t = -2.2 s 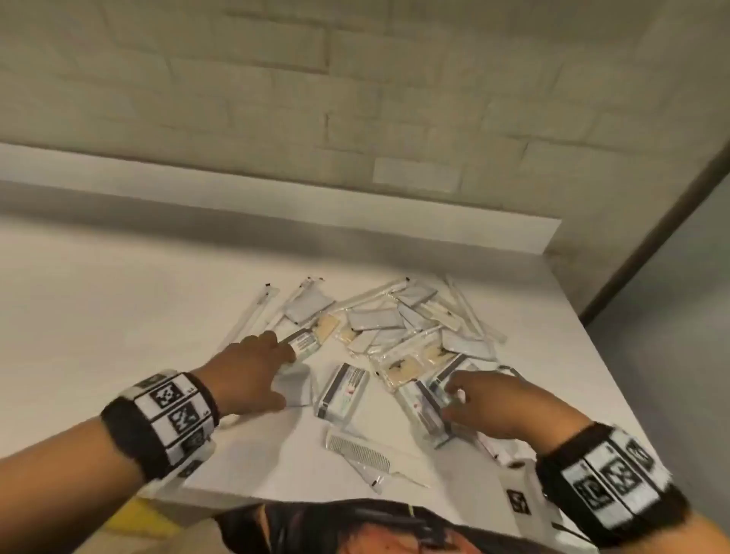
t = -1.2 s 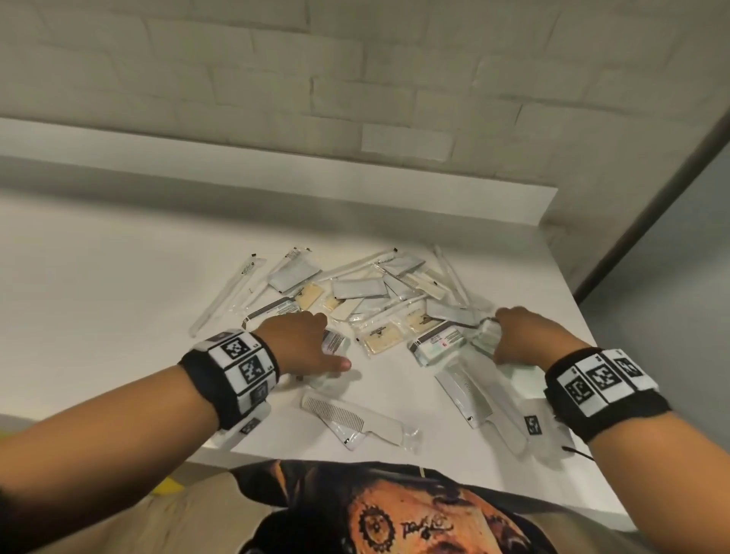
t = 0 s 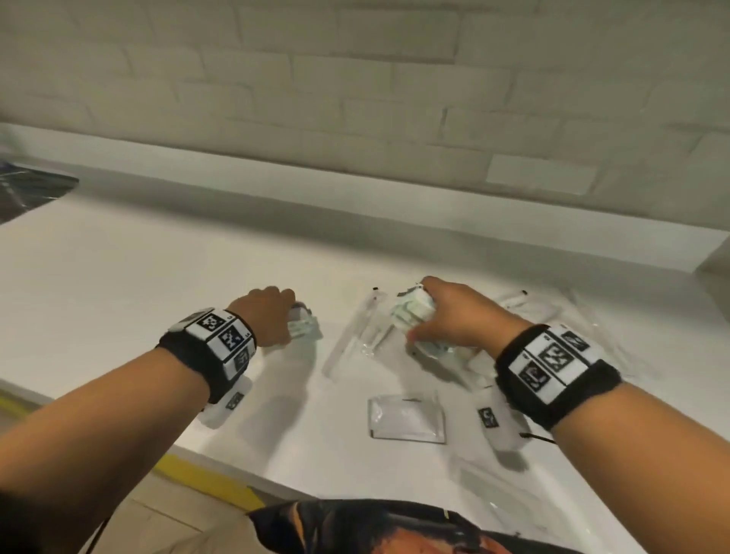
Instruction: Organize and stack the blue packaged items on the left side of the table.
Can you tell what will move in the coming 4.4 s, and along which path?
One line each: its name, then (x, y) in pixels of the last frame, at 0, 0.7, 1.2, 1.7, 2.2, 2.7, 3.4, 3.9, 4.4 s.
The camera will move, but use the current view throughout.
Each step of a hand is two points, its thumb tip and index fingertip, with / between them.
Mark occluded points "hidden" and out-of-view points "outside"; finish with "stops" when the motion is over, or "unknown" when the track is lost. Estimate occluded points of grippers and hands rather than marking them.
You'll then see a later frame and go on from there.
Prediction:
teal wipes pack: (300, 327) (325, 321) (320, 317) (321, 324) (326, 349) (336, 350) stops
teal wipes pack: (300, 312) (334, 348) (332, 362) (352, 353) (342, 324) (357, 331) (354, 332) (364, 335) (356, 335)
teal wipes pack: (415, 304) (412, 301) (428, 299) (428, 299) (428, 299) (416, 282) (362, 311) stops
teal wipes pack: (407, 316) (412, 312) (407, 307) (407, 307) (407, 307) (407, 307) (413, 303) (417, 301) (371, 290)
left hand: (291, 337)/(292, 304) (329, 307)/(315, 320) (312, 314)/(320, 308) (314, 317)/(323, 313) (319, 340)/(328, 302) (336, 340)/(347, 301) (341, 342)/(343, 312) (356, 330)/(365, 312) (345, 325)/(358, 313)
right hand: (407, 336)/(416, 303) (414, 331)/(429, 284) (337, 367)/(338, 354) (355, 369)/(356, 345) (343, 332)/(351, 313) (418, 297)/(424, 273) (363, 305)/(363, 303) (429, 329)/(438, 292) (383, 289)/(383, 284)

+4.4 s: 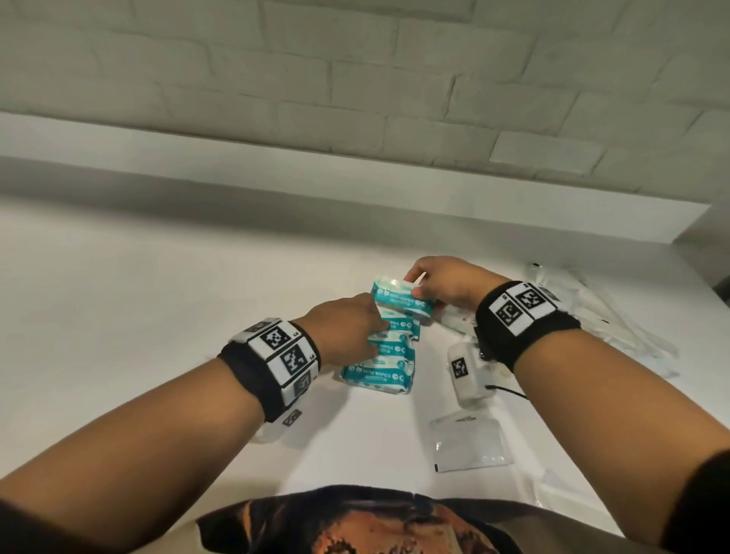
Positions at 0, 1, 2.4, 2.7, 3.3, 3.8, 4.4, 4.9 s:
teal wipes pack: (379, 375) (379, 375) (396, 307) (399, 261) (383, 260) stops
teal wipes pack: (390, 351) (389, 349) (400, 286) (402, 243) (384, 243) stops
teal wipes pack: (398, 327) (401, 325) (396, 266) (400, 224) (387, 225) stops
teal wipes pack: (403, 298) (403, 300) (383, 248) (385, 211) stops
teal wipes pack: (456, 322) (451, 309) (381, 234) (386, 196) stops
left hand: (380, 344)/(387, 325) (395, 332)/(392, 313) (388, 314)/(404, 256) (391, 271)/(402, 226) (376, 161)/(380, 198) (369, 160)/(387, 202) (358, 189)/(393, 214) (357, 172)/(377, 196)
right hand: (411, 294)/(407, 286) (462, 290)/(459, 298) (409, 251)/(394, 248) (397, 225)/(397, 217) (423, 198)/(416, 198) (421, 197)/(411, 210) (385, 273)/(384, 233) (389, 206)/(385, 213)

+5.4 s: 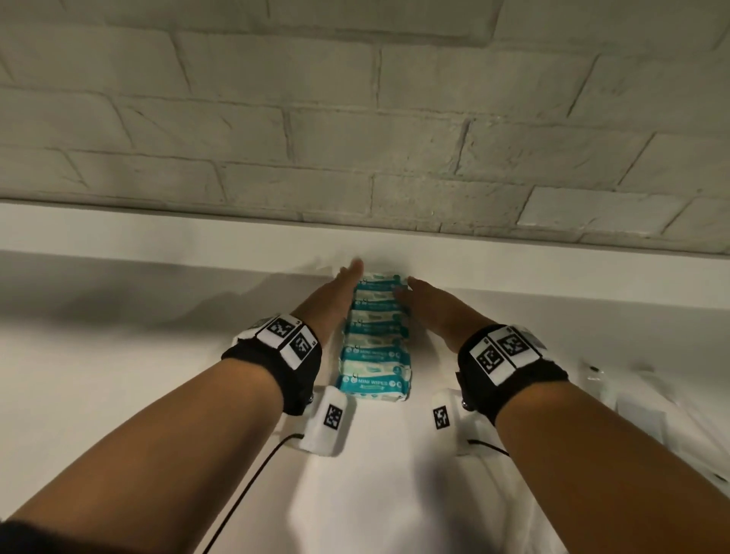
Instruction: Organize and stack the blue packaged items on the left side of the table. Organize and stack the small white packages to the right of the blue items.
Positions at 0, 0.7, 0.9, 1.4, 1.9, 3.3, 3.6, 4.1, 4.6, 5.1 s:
teal wipes pack: (375, 383) (388, 373) (367, 378) stops
teal wipes pack: (375, 355) (390, 348) (371, 349) stops
teal wipes pack: (376, 328) (392, 323) (374, 324) stops
bunch of white sachets: hidden hidden outside outside outside (653, 420) (648, 395) outside outside (702, 542)
left hand: (377, 259)/(381, 289) (408, 406)/(400, 321) (441, 462)/(436, 380) outside outside (710, 471)/(654, 434) (689, 413)/(630, 382) outside outside outside
right hand: (398, 290)/(390, 297) (426, 328)/(414, 292) (546, 404)/(523, 369) outside outside/(650, 536) outside outside outside outside outside

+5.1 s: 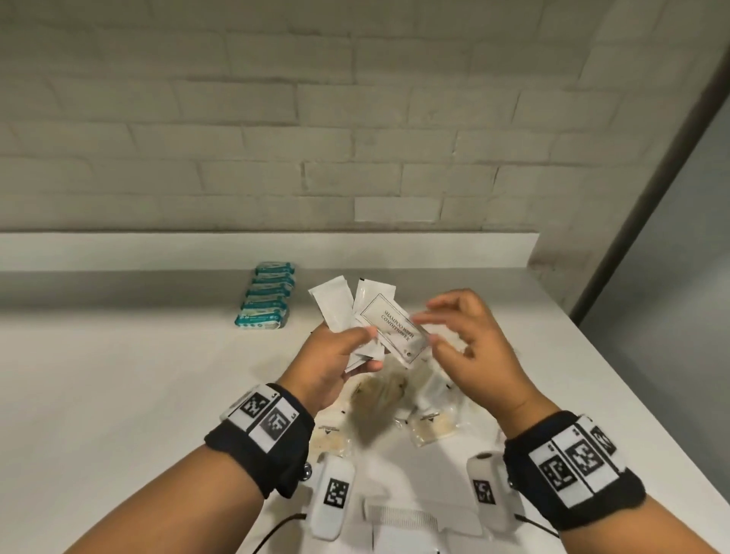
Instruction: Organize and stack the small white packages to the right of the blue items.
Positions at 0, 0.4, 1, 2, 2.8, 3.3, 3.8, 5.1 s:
bunch of white sachets: (354, 311) (341, 319) (293, 302) (311, 313) (311, 298) (301, 281) (326, 308) (328, 303)
bunch of white sachets: (395, 328) (403, 317) (388, 332) (358, 333) (342, 338) (380, 315) (362, 319) (388, 325)
left hand: (376, 328)/(383, 317) (351, 329)/(362, 321) (312, 307)/(313, 301) (317, 309)/(337, 313) (329, 313)/(338, 306) (325, 305)/(325, 287) (336, 323)/(342, 310) (323, 312)/(319, 302)
right hand: (427, 333)/(410, 311) (379, 326)/(386, 301) (378, 325)/(371, 310) (356, 310)/(358, 303) (371, 328)/(338, 319) (373, 305)/(370, 303) (344, 310)/(340, 295) (382, 312)/(380, 304)

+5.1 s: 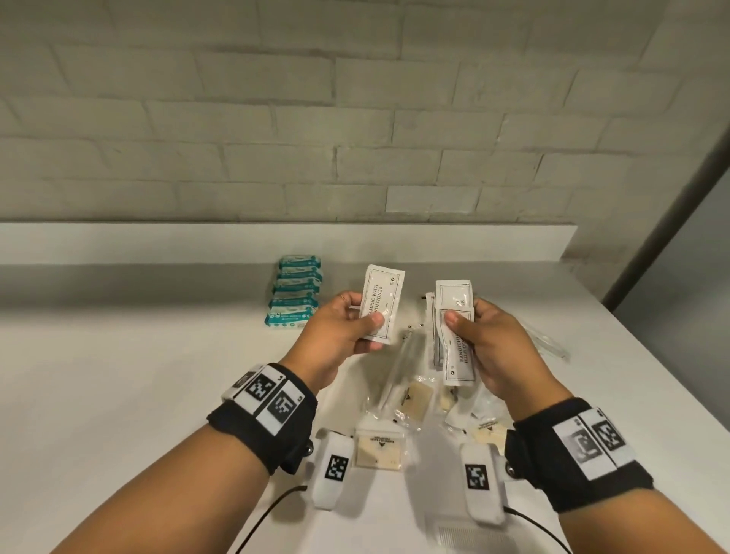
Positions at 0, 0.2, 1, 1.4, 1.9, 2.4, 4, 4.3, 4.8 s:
bunch of white sachets: (381, 304) (381, 304) (385, 313) (368, 313) (385, 326) (391, 327) (373, 292) (370, 268) (367, 268)
bunch of white sachets: (454, 330) (462, 316) (392, 318) hidden hidden hidden hidden hidden hidden
left hand: (379, 315)/(376, 303) (371, 308)/(377, 301) (392, 304)/(405, 293) (395, 295)/(394, 295) (395, 292)/(414, 303) (401, 295)/(419, 309) (354, 285)/(355, 277) (347, 261)/(349, 262) unknown
right hand: (445, 315)/(440, 305) (456, 300)/(449, 289) (392, 299)/(381, 287) (394, 309)/(408, 266) (377, 372)/(383, 238) (374, 370)/(374, 243) (387, 301)/(385, 284) (380, 273)/(368, 258) (391, 262)/(391, 261)

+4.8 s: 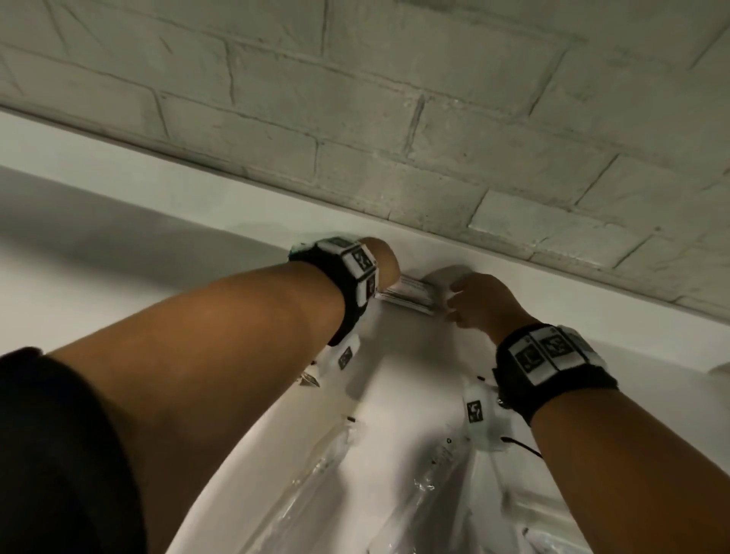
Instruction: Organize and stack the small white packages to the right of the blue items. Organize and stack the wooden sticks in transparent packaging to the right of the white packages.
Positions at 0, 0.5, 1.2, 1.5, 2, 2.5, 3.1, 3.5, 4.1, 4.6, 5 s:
right hand: (449, 302)/(449, 295) (450, 312)/(447, 298) outside outside outside outside outside outside outside outside outside

